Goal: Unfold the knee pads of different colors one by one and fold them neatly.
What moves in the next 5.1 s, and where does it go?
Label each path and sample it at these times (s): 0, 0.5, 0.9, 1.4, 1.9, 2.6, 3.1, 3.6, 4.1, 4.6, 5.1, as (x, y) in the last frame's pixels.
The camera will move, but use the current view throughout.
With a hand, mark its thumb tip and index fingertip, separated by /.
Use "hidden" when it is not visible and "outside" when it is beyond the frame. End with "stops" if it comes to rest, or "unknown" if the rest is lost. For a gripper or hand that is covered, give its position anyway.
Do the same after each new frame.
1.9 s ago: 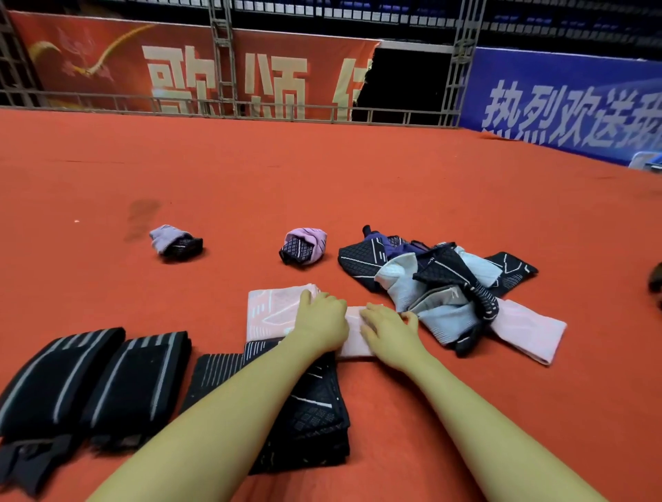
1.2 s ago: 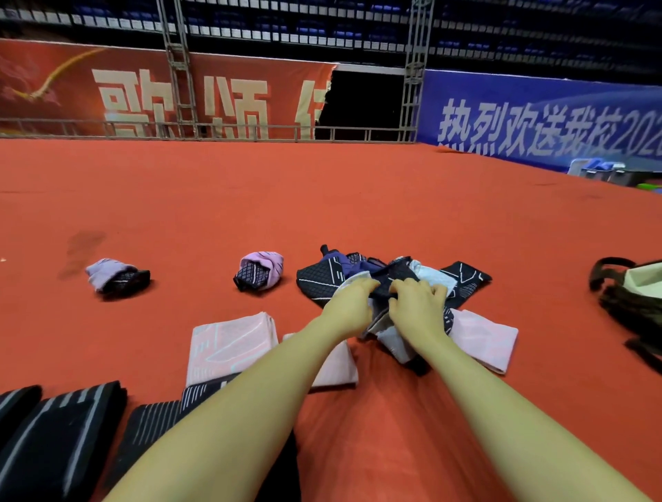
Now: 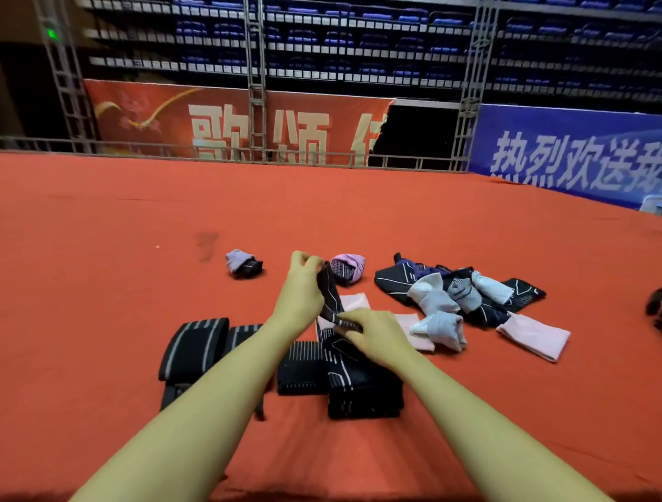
black knee pad with white lines: (332, 300) (379, 332) (376, 333) (384, 333) (410, 282) (410, 316) (414, 337) stops
light gray knee pad: (442, 329) (442, 329) (442, 329) (442, 329) (442, 329) (442, 329) (440, 306) (463, 272) (425, 287) (381, 304) (398, 299)
left hand: (308, 284)/(321, 266) (372, 310)/(374, 306) (355, 314)/(352, 303) (366, 330)/(366, 309) (394, 293)/(390, 279) (397, 323)/(390, 313) (409, 326)/(402, 319) (436, 296)/(433, 277) (385, 276)/(401, 262) (343, 287)/(358, 269) (382, 306)/(371, 297)
right hand: (339, 330)/(337, 324) (378, 289)/(370, 319) (389, 314)/(390, 316) (396, 326)/(403, 325) (421, 283)/(425, 280) (415, 317)/(418, 312) (436, 327)/(443, 315) (456, 293)/(459, 276) (420, 300)/(408, 280) (403, 321)/(397, 312) (401, 300)/(406, 292)

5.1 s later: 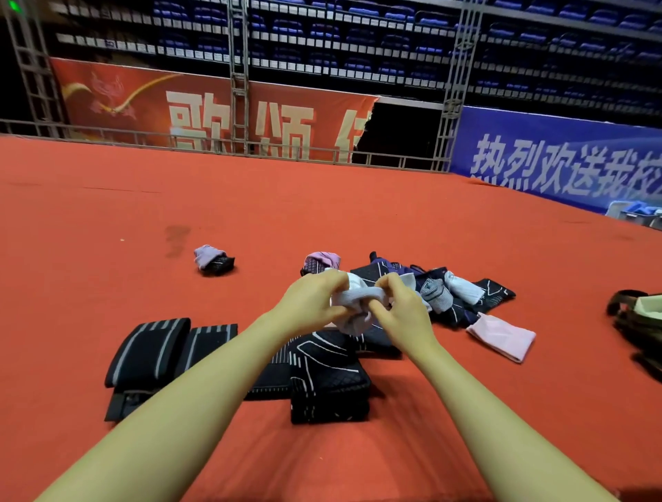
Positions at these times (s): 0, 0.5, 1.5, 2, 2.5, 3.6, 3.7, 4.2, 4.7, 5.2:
light gray knee pad: (356, 304) (352, 299) (353, 300) (347, 331) (355, 325) (363, 293) (359, 290) (361, 302) (369, 286) (375, 291)
left hand: (350, 308)/(339, 298) (316, 280)/(323, 270) (318, 297)/(325, 266) (325, 335)/(325, 318) (333, 310)/(327, 309) (327, 262)/(327, 254) (328, 253)/(328, 245) (325, 242)/(333, 237) (348, 268)/(336, 269) (353, 260)/(351, 231)
right hand: (370, 301)/(375, 293) (377, 300)/(386, 296) (380, 314)/(372, 285) (353, 328)/(364, 324) (362, 311)/(381, 313) (383, 274)/(387, 268) (368, 265)/(375, 263) (393, 265)/(397, 253) (377, 254)/(380, 240) (383, 262)/(375, 256)

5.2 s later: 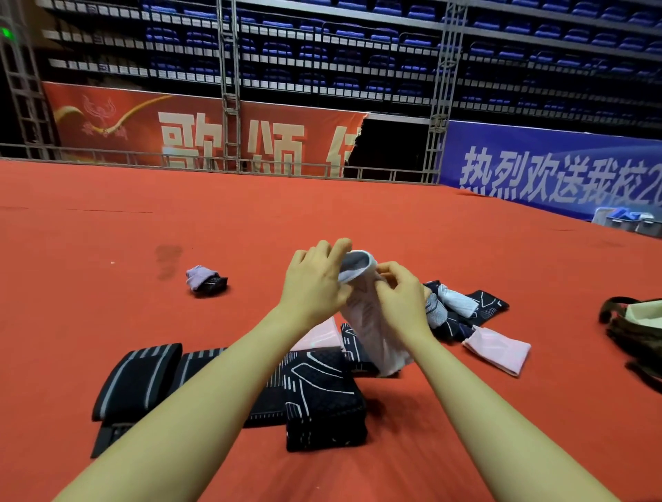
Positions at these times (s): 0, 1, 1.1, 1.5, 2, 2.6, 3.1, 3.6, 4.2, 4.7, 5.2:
light gray knee pad: (367, 313) (335, 353) (330, 356) (341, 348) (366, 339) (372, 356) (382, 312) (378, 338) (370, 344) stops
light gray knee pad: (399, 313) (399, 313) (399, 313) (399, 313) (399, 313) (399, 313) (399, 313) (399, 313) (399, 313) (393, 299) (409, 301)
left hand: (345, 280)/(342, 251) (304, 338)/(301, 315) (292, 342)/(296, 311) (300, 321)/(305, 302) (337, 321)/(339, 314) (349, 352)/(355, 327) (365, 318)/(358, 288) (359, 337)/(356, 313) (369, 350)/(359, 324) (369, 319)/(371, 314) (399, 319)/(401, 301)
right hand: (375, 281)/(366, 276) (348, 336)/(348, 318) (341, 347)/(347, 317) (323, 367)/(320, 347) (386, 328)/(383, 327) (394, 359)/(397, 363) (401, 319)/(398, 316) (397, 343)/(400, 334) (377, 345)/(377, 324) (402, 317)/(394, 303) (418, 322)/(413, 314)

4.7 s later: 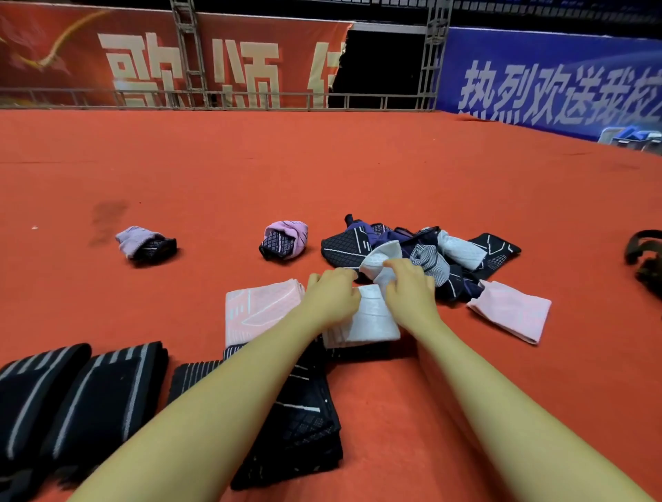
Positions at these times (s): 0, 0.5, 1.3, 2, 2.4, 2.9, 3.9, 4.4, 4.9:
light gray knee pad: (381, 262) (400, 264) (356, 269) (288, 301) (269, 301) (275, 324) (293, 283) (283, 317) (286, 319)
left hand: (350, 288)/(353, 279) (390, 283)/(393, 259) (329, 263)/(326, 249) (246, 281)/(256, 247) (221, 285)/(231, 250) (267, 304)/(261, 290) (272, 290)/(277, 273) (263, 262)/(256, 247) (271, 301)/(272, 280)
right hand: (393, 282)/(383, 262) (414, 285)/(407, 275) (364, 308)/(373, 276) (331, 288)/(328, 278) (288, 298)/(293, 274) (295, 317)/(305, 287) (339, 286)/(334, 281) (316, 267)/(329, 273) (321, 277)/(334, 282)

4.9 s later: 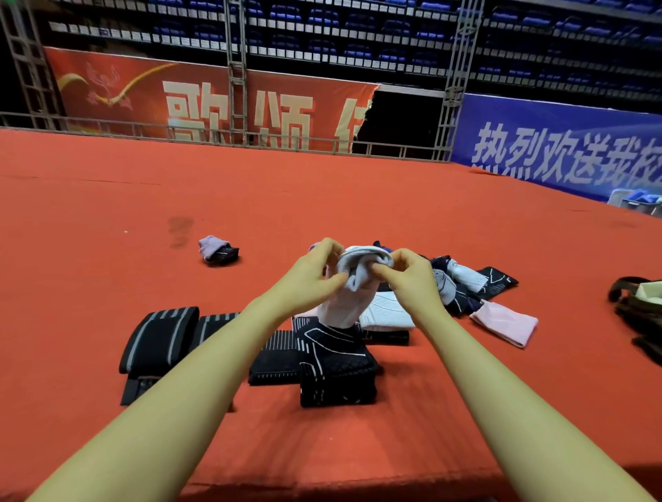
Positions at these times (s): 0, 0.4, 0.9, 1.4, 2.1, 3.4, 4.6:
light gray knee pad: (353, 286) (355, 302) (359, 284) (368, 289) (366, 273) (342, 288) (314, 323)
left hand: (344, 275)/(345, 263) (345, 258)/(336, 257) (330, 247)/(337, 252) (343, 255)/(347, 245) (330, 250)/(325, 269) (306, 258)/(302, 275) (268, 305)/(273, 275)
right hand: (371, 267)/(380, 270) (387, 278)/(394, 274) (385, 253)/(391, 254) (369, 237)/(369, 242) (395, 243)/(377, 240) (374, 273)/(360, 269) (315, 339)/(319, 315)

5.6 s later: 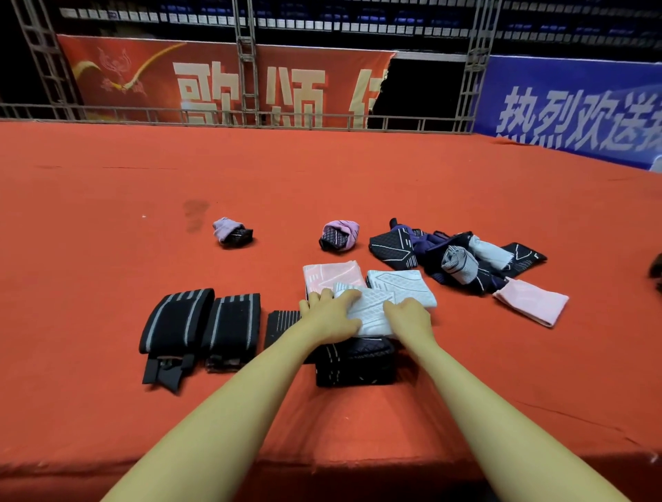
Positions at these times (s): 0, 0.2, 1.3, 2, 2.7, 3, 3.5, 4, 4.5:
light gray knee pad: (371, 313) (369, 306) (394, 280) stops
lavender and black knee pad: (233, 233) (233, 233) (233, 233) (233, 233) (233, 233) (239, 232) (240, 232) (292, 218) (376, 253)
left hand: (355, 320)/(360, 291) (350, 292)/(354, 277) (384, 283)/(380, 276) (341, 249)/(340, 246) (233, 230)/(238, 232) (230, 237)/(225, 222) (223, 229)/(225, 223) (276, 219)/(272, 214) (336, 244)/(334, 234)
right hand: (386, 303)/(395, 312) (391, 297)/(397, 299) (400, 281)/(397, 262) (376, 249)/(371, 253) (264, 223)/(259, 220) (247, 232)/(241, 218) (248, 224)/(243, 222) (311, 211)/(306, 208) (411, 247)/(415, 236)

